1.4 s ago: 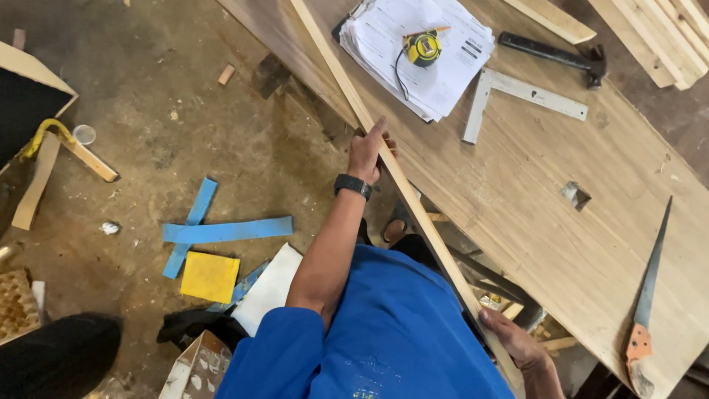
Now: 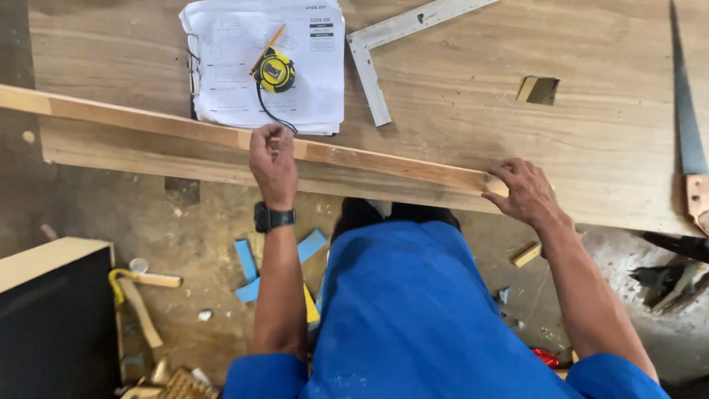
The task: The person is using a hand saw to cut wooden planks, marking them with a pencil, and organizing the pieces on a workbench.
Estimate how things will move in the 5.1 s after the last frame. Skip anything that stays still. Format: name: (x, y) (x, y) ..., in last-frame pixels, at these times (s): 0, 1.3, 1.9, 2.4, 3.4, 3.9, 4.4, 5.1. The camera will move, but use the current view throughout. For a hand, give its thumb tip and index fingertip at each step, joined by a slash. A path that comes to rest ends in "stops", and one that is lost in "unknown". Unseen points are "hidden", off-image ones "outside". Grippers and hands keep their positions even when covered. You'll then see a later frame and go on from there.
long square-ended wooden strip: (227, 137) (309, 148) (328, 167) (315, 182) (315, 182) (315, 182) (331, 182) (341, 187)
shorter wooden plank with mitered ends: hidden outside (238, 133) (334, 146) (344, 155) (344, 165) stops
left hand: (285, 129)/(278, 127) (225, 25)/outside (256, 144)/(227, 117) (341, 160)/(338, 131) (353, 160)/(346, 140) (350, 177)/(344, 148) (342, 170)/(338, 156) (341, 169)/(339, 156)
right hand: (483, 196)/(487, 171) (411, 231)/(416, 218) (392, 185)/(397, 165) (415, 209)/(418, 199) (410, 219)/(407, 213) (411, 224)/(411, 214) (374, 198)/(389, 170) (378, 197)/(376, 186)

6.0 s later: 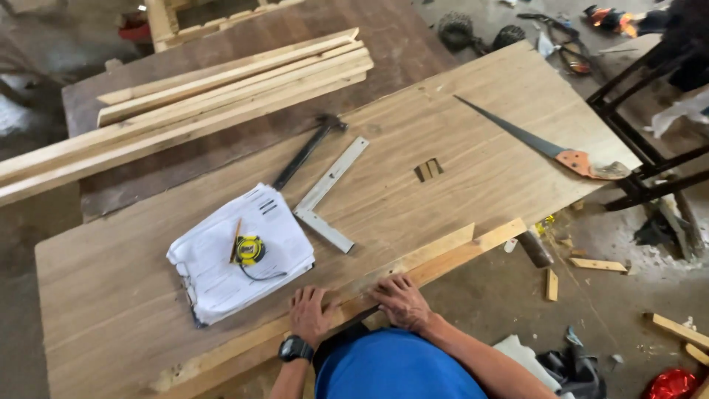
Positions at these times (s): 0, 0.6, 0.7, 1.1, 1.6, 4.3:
long square-ended wooden strip: (327, 321) (299, 329) (298, 329) (299, 334) (300, 336) outside
shorter wooden plank with mitered ends: (321, 305) (323, 305) (325, 303) (329, 302) (329, 301) (434, 241)
left hand: (337, 301)/(328, 294) (338, 298)/(324, 297) (338, 298)/(324, 295) (337, 297)/(323, 297) (338, 297)/(324, 293) (449, 350)/(470, 343)
right hand: (379, 305)/(368, 293) (375, 305)/(370, 294) (375, 305)/(368, 294) (375, 306)/(367, 294) (375, 306)/(366, 294) outside

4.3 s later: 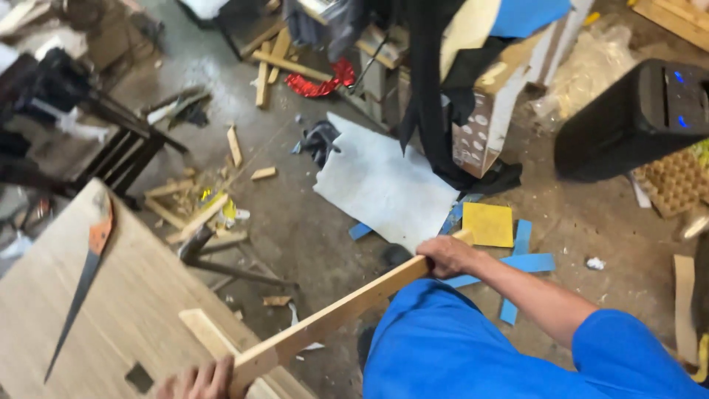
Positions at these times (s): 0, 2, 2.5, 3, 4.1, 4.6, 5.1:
long square-ended wooden strip: (338, 314) (558, 108) (569, 24) hidden hidden hidden hidden
left hand: (244, 371)/(227, 359) (375, 251)/(374, 256) unknown
right hand: (428, 269)/(428, 261) (536, 242)/(536, 253) (528, 86)/(529, 97) (487, 163)/(491, 162) outside outside outside

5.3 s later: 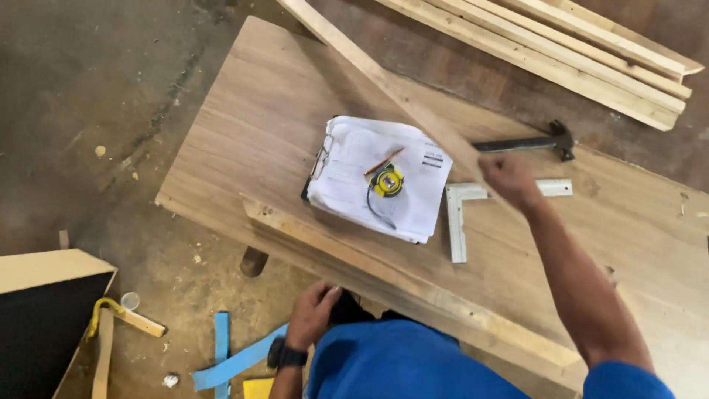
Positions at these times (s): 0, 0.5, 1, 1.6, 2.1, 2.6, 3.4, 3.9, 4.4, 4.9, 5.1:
shorter wooden plank with mitered ends: (410, 284) (410, 284) (410, 284) (410, 284) (410, 284) (421, 292) (408, 322) (397, 309) (415, 299) (446, 297) (448, 296)
long pale wooden plank: (432, 127) (314, 261) (362, 347) (437, 323) (442, 324) (397, 279) (411, 305) (417, 299) (414, 293) (454, 328) (464, 331)
left hand: (337, 287)/(334, 299) (356, 294)/(356, 273) (386, 294)/(380, 296) (381, 293)/(375, 286) (378, 318)/(351, 294) (368, 299)/(368, 269) (411, 297)/(419, 279) (412, 306)/(415, 282) (399, 321)/(408, 291) (440, 325)/(445, 298) (448, 329)/(454, 301)
right hand: (478, 159)/(498, 177) (427, 343)/(426, 355) (468, 397)/(487, 376) (505, 340)/(525, 334) (496, 347)/(513, 338) (480, 350)/(481, 349) (454, 370)/(463, 349) (455, 365)/(463, 343) (479, 349)/(492, 333) (536, 370)/(556, 354) (546, 375)/(565, 362)

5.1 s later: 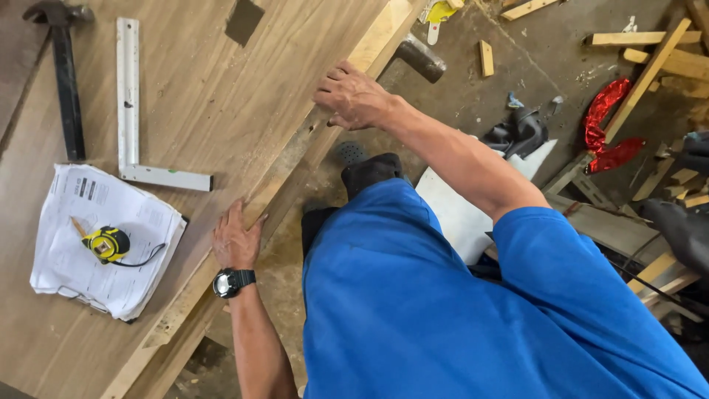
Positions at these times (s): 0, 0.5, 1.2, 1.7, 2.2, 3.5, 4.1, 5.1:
shorter wooden plank with mitered ends: (275, 175) (283, 165) (278, 171) (279, 169) (273, 175) (269, 186) (266, 194) (255, 203)
long pale wooden plank: (238, 224) (246, 215) (239, 225) (242, 219) (240, 224) (232, 235) (236, 239) (219, 248)
left hand: (265, 216)/(243, 199) (262, 217)/(243, 201) (260, 215)/(240, 198) (250, 227)/(233, 213) (236, 224)/(228, 210) (241, 242)/(224, 228) (227, 229)/(242, 230) (211, 264)/(208, 254)
right hand: (329, 123)/(317, 100) (334, 106)/(321, 94) (340, 109)/(322, 97) (344, 103)/(334, 89) (344, 102)/(325, 88) (339, 117)/(317, 98) (339, 111)/(339, 98) (336, 117)/(323, 107)

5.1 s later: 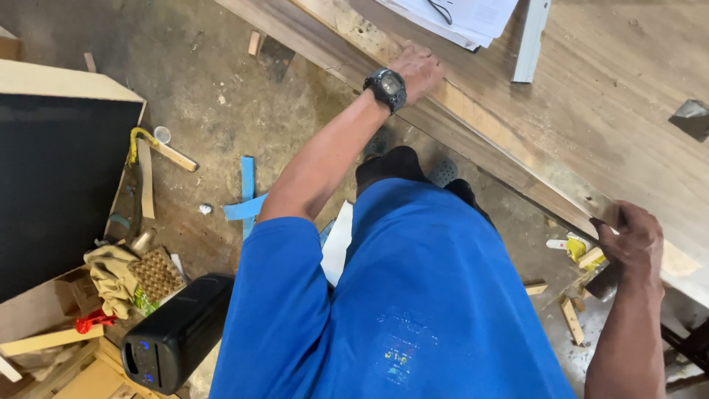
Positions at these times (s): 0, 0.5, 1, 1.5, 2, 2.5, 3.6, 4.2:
shorter wooden plank with mitered ends: (498, 135) (499, 144) (491, 136) (493, 133) (486, 131) (484, 125) (509, 139) (515, 169)
long pale wooden plank: (438, 89) (444, 107) (431, 94) (439, 95) (426, 89) (429, 89) (465, 104) (475, 127)
orange pencil: hidden hidden hidden hidden hidden outside (576, 92) (620, 103)
left hand: (422, 81)/(435, 78) (420, 78)/(419, 89) (414, 88)/(425, 82) (416, 93)/(429, 71) (414, 89)/(422, 82) outside (531, 75)/(525, 79) (540, 127)/(538, 125)
right hand: (597, 224)/(607, 210) (597, 225)/(609, 215) (593, 223)/(611, 203) (556, 164)/(582, 151) (528, 109)/(529, 115) (531, 106)/(531, 119) (538, 110)/(563, 98) (578, 118)/(573, 108)

